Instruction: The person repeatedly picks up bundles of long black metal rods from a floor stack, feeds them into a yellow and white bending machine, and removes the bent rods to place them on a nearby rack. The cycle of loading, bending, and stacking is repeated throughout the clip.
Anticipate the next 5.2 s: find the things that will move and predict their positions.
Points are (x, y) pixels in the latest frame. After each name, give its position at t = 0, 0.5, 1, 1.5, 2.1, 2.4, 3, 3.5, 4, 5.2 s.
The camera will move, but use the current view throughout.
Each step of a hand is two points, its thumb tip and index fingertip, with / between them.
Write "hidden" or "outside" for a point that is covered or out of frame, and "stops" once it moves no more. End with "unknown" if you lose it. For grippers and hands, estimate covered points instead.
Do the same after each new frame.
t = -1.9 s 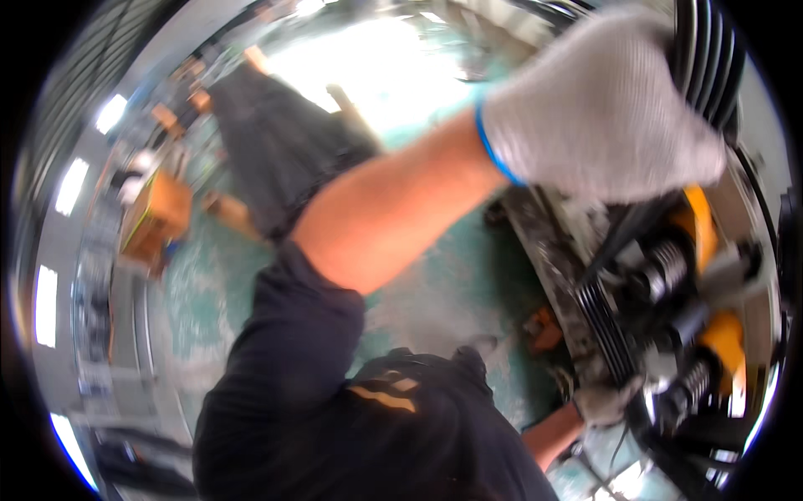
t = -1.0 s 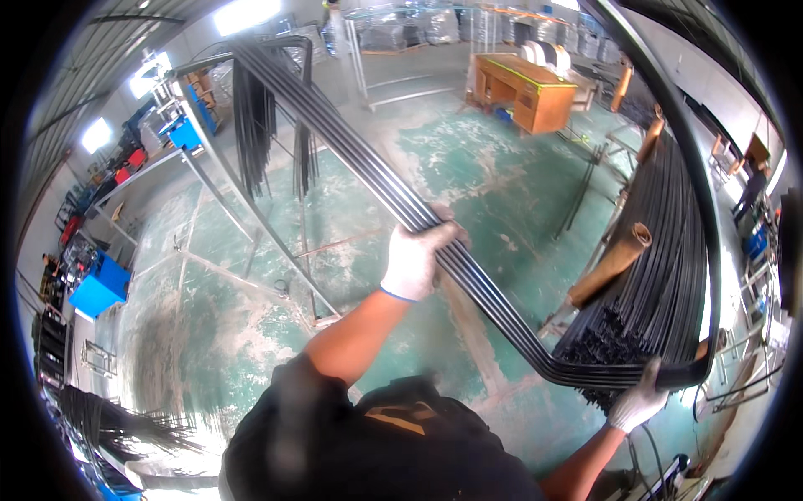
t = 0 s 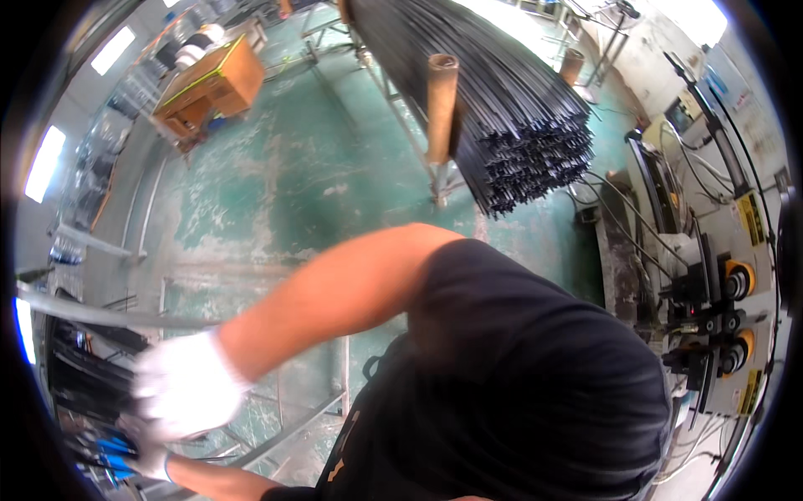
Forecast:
bundle of black metal rods: hidden hidden hidden hidden (479, 55) (481, 52) (501, 86) (596, 153) (659, 201) (702, 290)
left hand: (125, 455)/(122, 433) (318, 273)/(326, 270) (406, 186)/(411, 188) (437, 129)/(437, 131) (441, 132)/(441, 133) (464, 116)/(463, 118) (515, 91)/(519, 93) (590, 96)/(596, 103) (658, 102)/(659, 109) (668, 137)/(672, 144)
right hand: (190, 426)/(182, 410) (501, 120)/(512, 109) (492, 99)/(513, 89) (505, 99)/(515, 103) (508, 87)/(512, 95) (506, 83)/(511, 97) (607, 267)/(617, 263) (662, 349)/(665, 345) (621, 332)/(615, 336) (701, 387)/(701, 381)

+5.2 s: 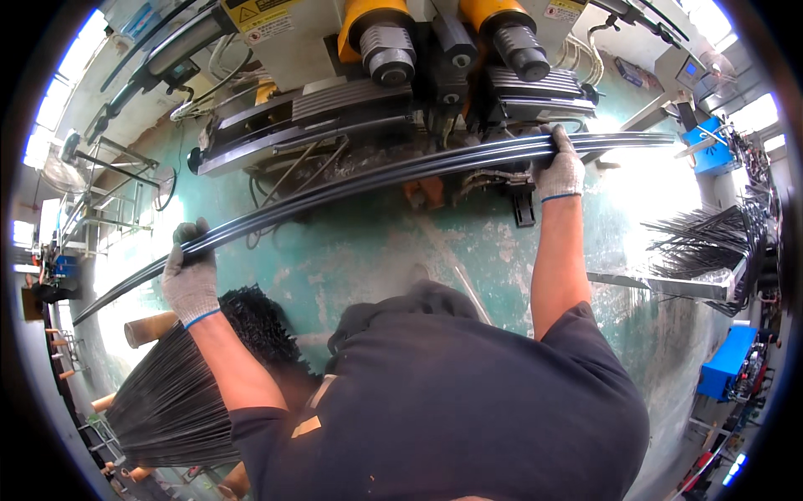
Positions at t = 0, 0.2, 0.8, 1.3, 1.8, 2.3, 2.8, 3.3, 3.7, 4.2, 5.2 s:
bundle of black metal rods: (408, 172) (402, 154) (389, 100) (377, 107) (371, 105) (364, 108) (369, 104) (370, 110) (313, 109) (328, 121) (368, 134)
left hand: (171, 249)/(178, 231) (174, 228)/(185, 217) (206, 148)/(214, 148) (214, 134)/(228, 126) (217, 134)/(229, 131) (204, 148)/(214, 138) (215, 142)/(230, 131) (243, 129)/(256, 124) (195, 153)/(215, 140) (112, 226)/(123, 218) (125, 212)/(129, 207)
right hand: (558, 128)/(547, 126) (521, 124)/(515, 114) (499, 78)/(492, 73) (484, 78)/(478, 77) (475, 88)/(471, 88) (491, 78)/(477, 85) (501, 120)/(497, 108) (491, 145)/(492, 144) (472, 173)/(472, 176) (430, 232)/(425, 243) (413, 229)/(417, 241)

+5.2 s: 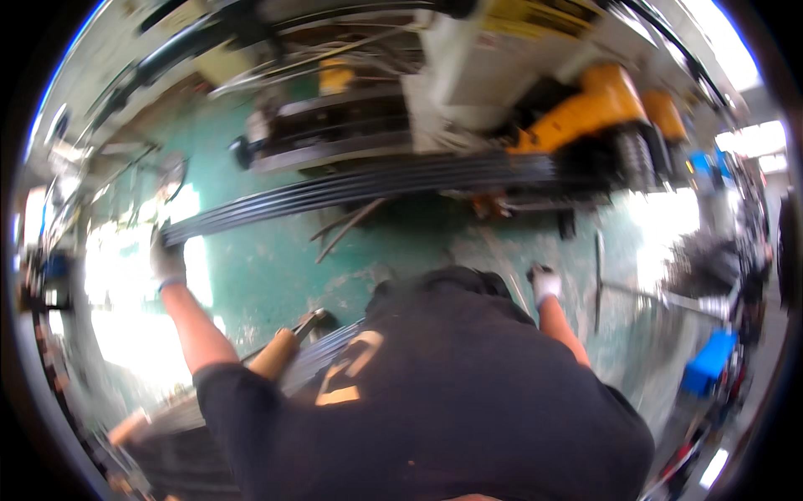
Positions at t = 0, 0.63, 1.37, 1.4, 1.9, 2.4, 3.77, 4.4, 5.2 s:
bundle of black metal rods: (514, 170) (583, 160) (583, 160) (583, 160) (583, 160) (583, 160) (629, 143) (630, 143) (629, 134)
left hand: (158, 229)/(165, 221) (165, 261)/(177, 244) (380, 227)/(382, 224) (377, 224)/(380, 221) (399, 211)/(408, 211) (379, 180)/(382, 164) unknown
right hand: (535, 263)/(533, 272) (528, 244)/(528, 252) (558, 240)/(557, 245) (557, 245)/(557, 248) (550, 312)/(549, 321) (572, 261)/(569, 264) (655, 157)/(652, 147) (647, 151)/(645, 145) (635, 145)/(635, 138)

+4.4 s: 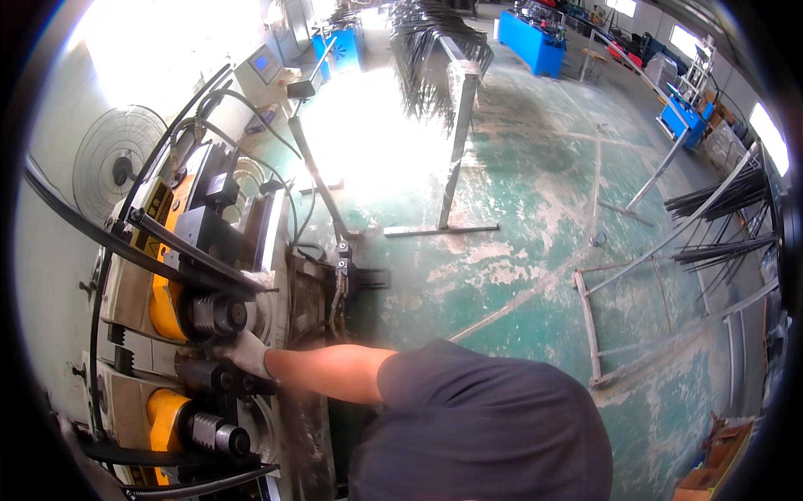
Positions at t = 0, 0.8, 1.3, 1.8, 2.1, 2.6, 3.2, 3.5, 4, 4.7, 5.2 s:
bundle of black metal rods: (223, 348) (215, 347) (237, 372) (233, 379) (226, 389) (235, 403) (421, 459) (508, 460) (689, 415) (741, 201) hidden
right hand: (218, 350)/(214, 345) (220, 350)/(215, 346) (234, 353)/(231, 349) (232, 353)/(228, 349) (229, 354)/(224, 347) (257, 372)/(236, 365) (331, 430)/(319, 430) (426, 499)/(424, 499) (695, 459)/(687, 473) (723, 279)/(727, 282) outside

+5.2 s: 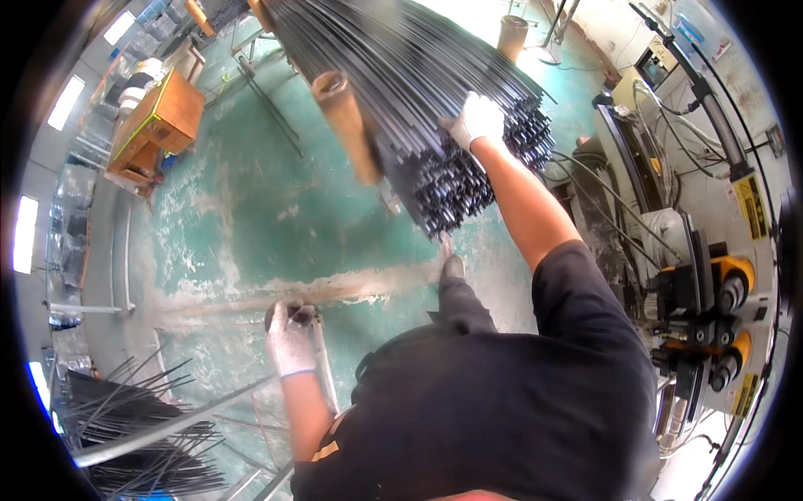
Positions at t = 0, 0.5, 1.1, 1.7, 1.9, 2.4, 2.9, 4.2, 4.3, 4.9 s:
bundle of black metal rods: hidden hidden (402, 55) (412, 61) (419, 79) (447, 122) (551, 171) (697, 284) (695, 284) (690, 277)
left hand: (282, 303)/(291, 302) (360, 205)/(362, 206) (365, 142)/(367, 142) (403, 124)/(406, 127) (411, 95)/(417, 105) (440, 96)/(444, 101) (544, 69)/(548, 72) (677, 160)/(674, 168) (682, 173)/(680, 182) (677, 160)/(678, 169)
right hand: (443, 118)/(474, 99) (433, 112)/(440, 114) (439, 94)/(451, 104) (462, 114)/(474, 120) (503, 192)/(520, 189) (549, 313)/(561, 317) (624, 406)/(621, 416) (704, 357)/(702, 353) (699, 352)/(697, 351) (690, 355)/(691, 352)

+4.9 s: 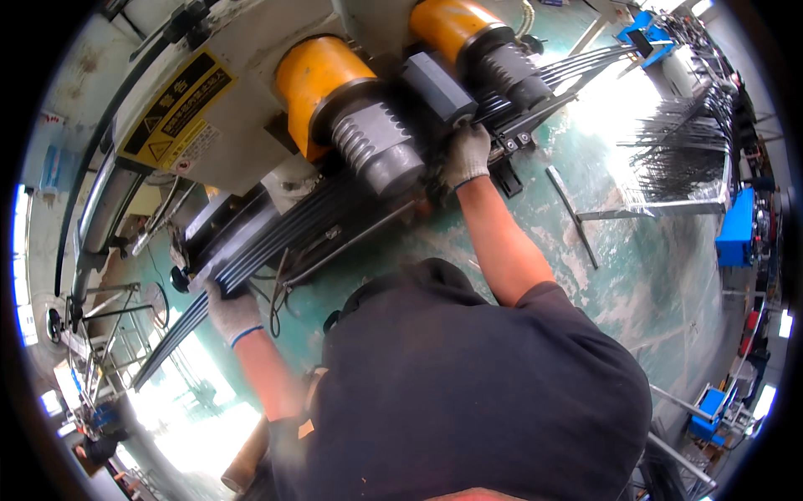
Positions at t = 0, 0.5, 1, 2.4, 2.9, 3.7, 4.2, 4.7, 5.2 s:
bundle of black metal rods: (351, 190) (352, 185) (347, 190) (293, 231) (302, 230) (354, 187) stops
left hand: (206, 279)/(213, 264) (207, 286)/(211, 272) (229, 274)/(241, 253) (143, 379)/(146, 368) (144, 370)/(144, 360) (184, 378)/(192, 362) (291, 301)/(295, 296) (283, 294)/(290, 283) (214, 323)/(226, 296)
right hand: (460, 121)/(454, 117) (470, 153)/(475, 133) (475, 174)/(483, 151) (414, 244)/(415, 252) (437, 260)/(436, 264) (420, 233)/(424, 234) (454, 210)/(462, 205) (484, 245)/(486, 250) (474, 147)/(475, 140)

